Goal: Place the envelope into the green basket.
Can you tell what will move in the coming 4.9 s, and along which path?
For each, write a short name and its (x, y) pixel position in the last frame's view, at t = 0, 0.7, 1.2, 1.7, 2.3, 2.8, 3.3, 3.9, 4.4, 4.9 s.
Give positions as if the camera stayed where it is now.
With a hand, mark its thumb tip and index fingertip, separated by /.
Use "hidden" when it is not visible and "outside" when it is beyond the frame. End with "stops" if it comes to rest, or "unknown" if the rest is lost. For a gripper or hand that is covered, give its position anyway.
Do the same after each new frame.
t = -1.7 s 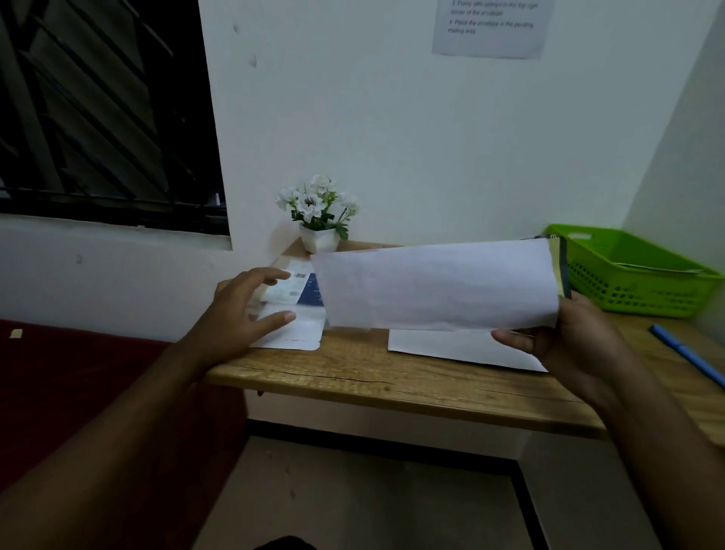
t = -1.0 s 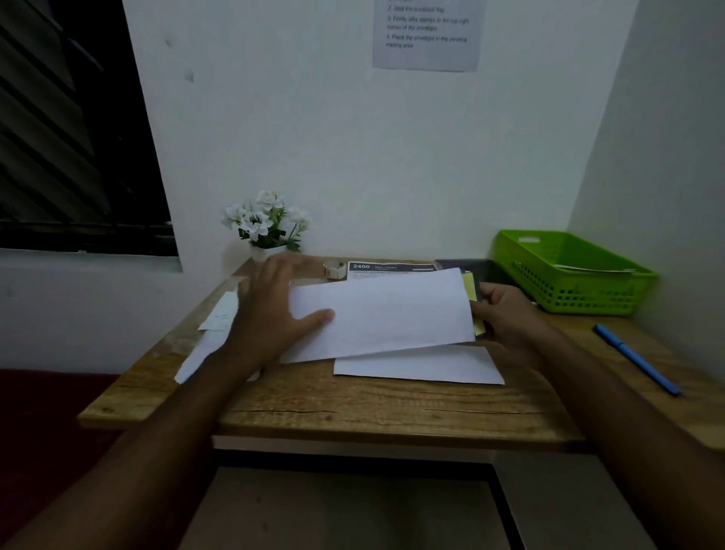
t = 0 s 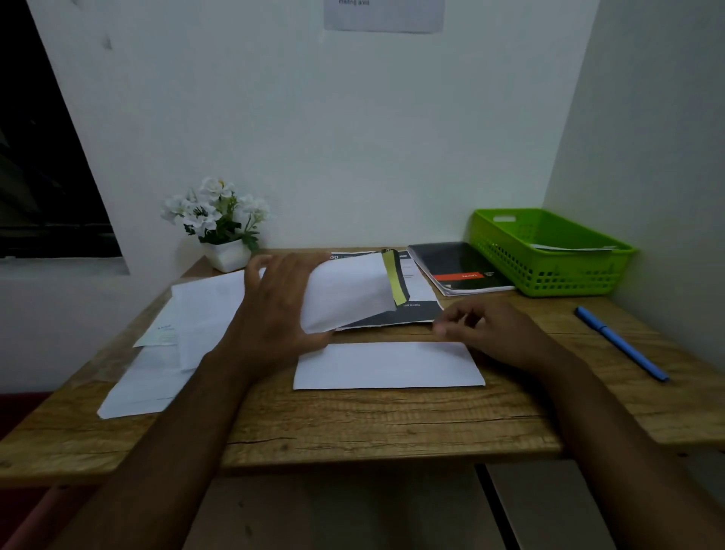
white envelope: (304, 304) (260, 292) (266, 304) (270, 308) (292, 316) (298, 316) (310, 318) (344, 328) (346, 332) (349, 333)
folded white paper: (389, 365) (427, 315) (464, 276) (454, 294) (438, 305) (431, 314) (437, 317) (452, 332) hidden hidden
left hand: (335, 334)/(329, 259) (307, 313)/(287, 243) (316, 327)/(305, 254) (319, 336)/(319, 260) (341, 350)/(341, 268) (348, 351)/(347, 269) (357, 356)/(358, 272) (388, 371)/(387, 284) (392, 373)/(403, 298) (391, 371)/(408, 300)
right hand: (431, 331)/(436, 329) (496, 312)/(501, 297) (524, 289)/(544, 280) (515, 296)/(531, 281) (503, 300)/(505, 286) (483, 317)/(476, 302) (476, 314)/(469, 304) (455, 326)/(452, 318) (447, 328)/(473, 326) (452, 312)/(430, 312)

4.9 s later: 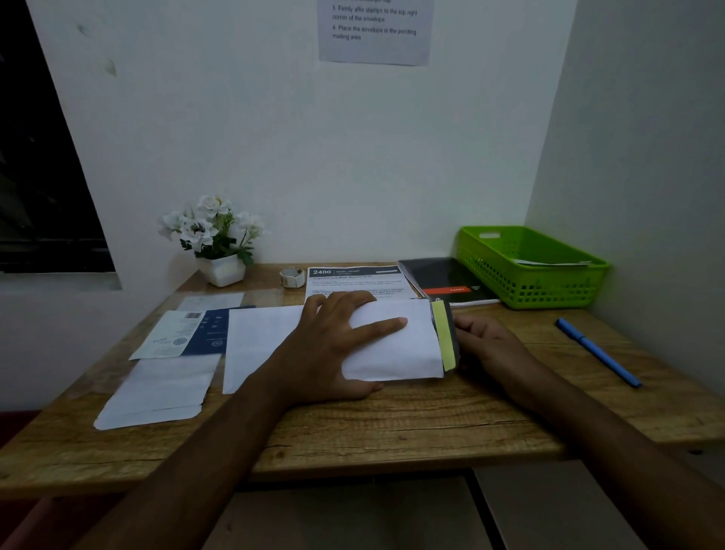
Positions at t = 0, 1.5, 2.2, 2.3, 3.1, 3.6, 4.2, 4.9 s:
white envelope: (342, 344) (367, 285) (400, 277) (443, 288) (397, 327) (403, 361) (403, 371) (398, 374)
left hand: (383, 380)/(399, 312) (401, 358)/(392, 334) (367, 344)/(371, 343) (366, 350)/(371, 354) (316, 304)/(320, 280) (318, 335)/(335, 315) (330, 342)/(327, 337) (328, 334)/(330, 323)
right hand: (440, 323)/(420, 324) (391, 352)/(407, 349) (444, 278)/(441, 272) (466, 269)/(433, 280) (478, 329)/(475, 288) (475, 346)/(466, 315) (468, 355)/(460, 337) (457, 351)/(451, 343)

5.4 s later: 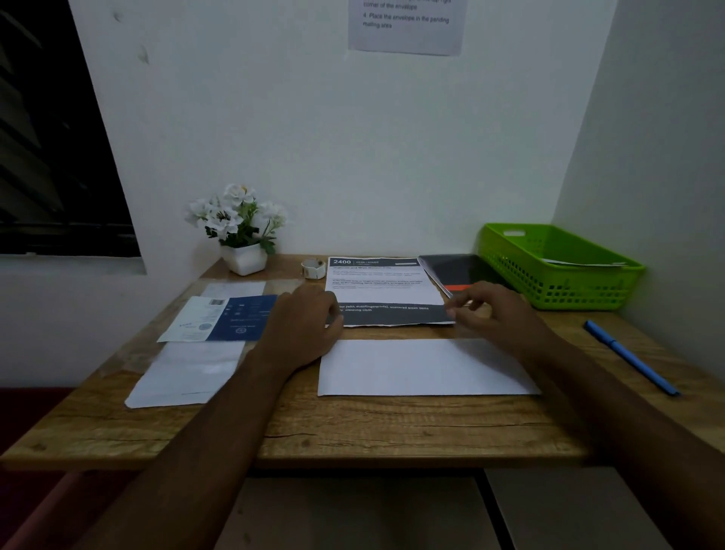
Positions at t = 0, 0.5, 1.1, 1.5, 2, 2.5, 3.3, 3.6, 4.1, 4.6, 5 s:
roll of stamps: (314, 269) (314, 269) (314, 269) (311, 269) (312, 248) (347, 288) (346, 287) (343, 298) stops
left hand: (343, 312)/(337, 310) (333, 305)/(329, 306) (326, 300)/(323, 305) (326, 302)/(323, 306) (322, 289)/(315, 279) (357, 297)/(347, 264) (358, 306)/(348, 274) (358, 311)/(354, 291) (363, 310)/(359, 291) (357, 308)/(355, 291) (357, 310)/(356, 293)
right hand: (450, 316)/(450, 317) (335, 302)/(333, 305) (329, 299)/(322, 300) (308, 274)/(311, 262) (316, 257)/(318, 256) (352, 310)/(352, 303) (358, 300)/(360, 280) (356, 303)/(357, 290) (363, 296)/(364, 295) (354, 311)/(358, 296) (359, 300)/(362, 300)

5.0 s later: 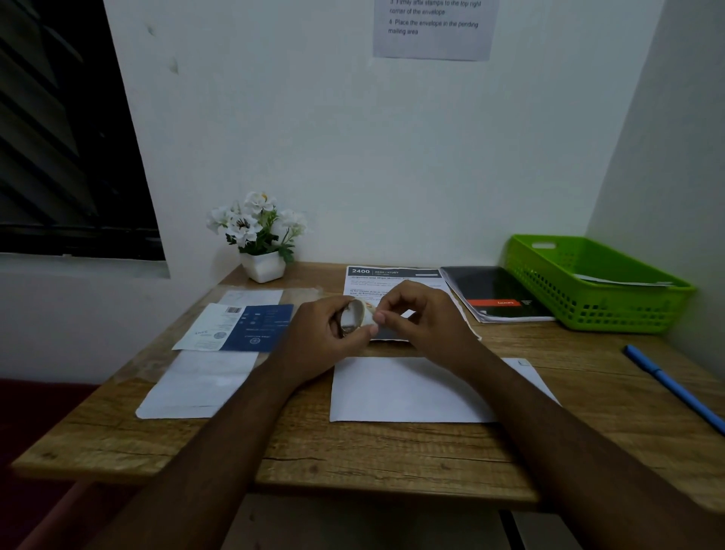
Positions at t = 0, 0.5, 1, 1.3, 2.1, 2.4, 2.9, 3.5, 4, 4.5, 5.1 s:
roll of stamps: (359, 316) (362, 317) (362, 320) (361, 320) (364, 321) (364, 317) (340, 297) (332, 287) stops
postage stamp: hidden hidden (378, 313) (377, 313) (393, 291) (398, 285) (390, 299) (383, 307) (403, 294) (403, 294) (399, 288)
left hand: (374, 326)/(373, 307) (377, 328)/(374, 295) (374, 333)/(379, 308) (375, 330)/(378, 313) (372, 338)/(378, 300) (377, 336)/(375, 297) (357, 309)/(338, 280) (322, 293)/(341, 274) (375, 279)/(377, 269) (385, 271)/(394, 277) (389, 275)/(396, 279)
right hand: (375, 315)/(379, 315) (383, 314)/(383, 319) (386, 306)/(379, 311) (378, 320)/(383, 317) (402, 291)/(399, 292) (408, 284)/(404, 287) (398, 306)/(397, 300) (386, 307)/(386, 310) (405, 292)/(404, 285) stops

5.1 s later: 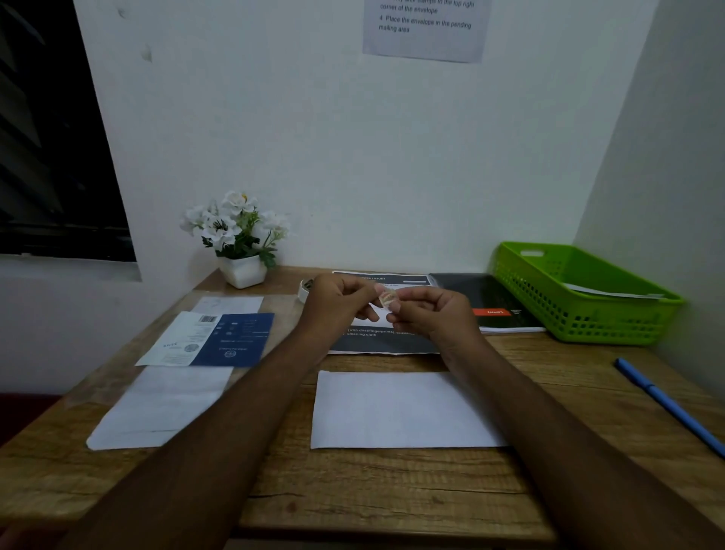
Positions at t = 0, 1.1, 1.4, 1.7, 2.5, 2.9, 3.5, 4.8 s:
postage stamp: (387, 298) (457, 323) (528, 347) (521, 354) (509, 346) (511, 362) (523, 351) (512, 363)
left hand: (377, 284)/(384, 289) (414, 321)/(415, 326) (480, 371)/(470, 366) (535, 368)/(517, 355) (500, 338)/(506, 338) (504, 349)/(511, 348) (526, 395)/(511, 368) (497, 353)/(510, 350)
right hand: (392, 307)/(393, 299) (454, 321)/(448, 320) (530, 348)/(522, 341) (521, 364)/(512, 340) (520, 363)/(520, 318) (515, 363)/(508, 340) (529, 353)/(524, 338) (516, 362)/(519, 356)

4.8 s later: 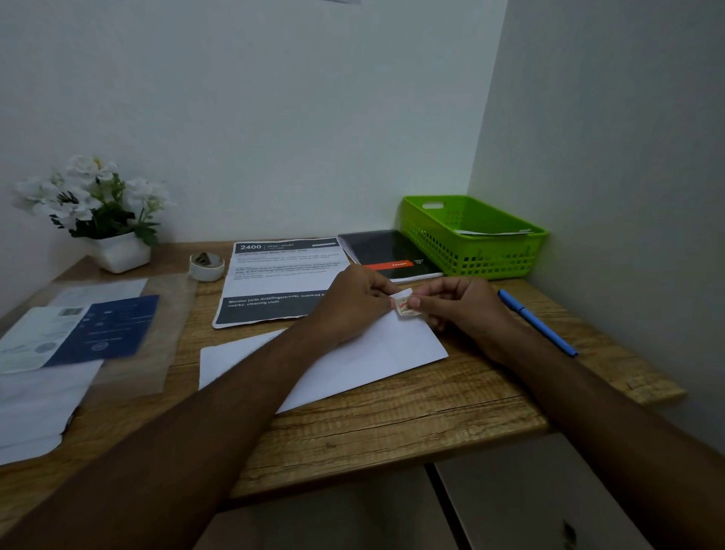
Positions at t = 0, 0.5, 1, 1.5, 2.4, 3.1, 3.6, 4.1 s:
white envelope: (328, 356) (331, 358) (329, 355) (314, 348) (318, 352) (314, 352) (329, 324) (483, 179)
postage stamp: (406, 306) (407, 309) (407, 302) (397, 307) (406, 306) (394, 309) (423, 289) (549, 224)
left hand: (393, 300)/(404, 295) (393, 300)/(406, 295) (409, 287)/(405, 296) (399, 289)/(396, 295) (414, 298)/(406, 304) (373, 296)/(394, 273) (403, 283)/(399, 279) (541, 281)/(501, 271)
right hand: (409, 305)/(412, 299) (408, 305)/(412, 302) (406, 294)/(408, 297) (401, 310)/(403, 298) (399, 318)/(406, 312) (409, 299)/(401, 306) (418, 291)/(421, 289) (533, 227)/(535, 232)

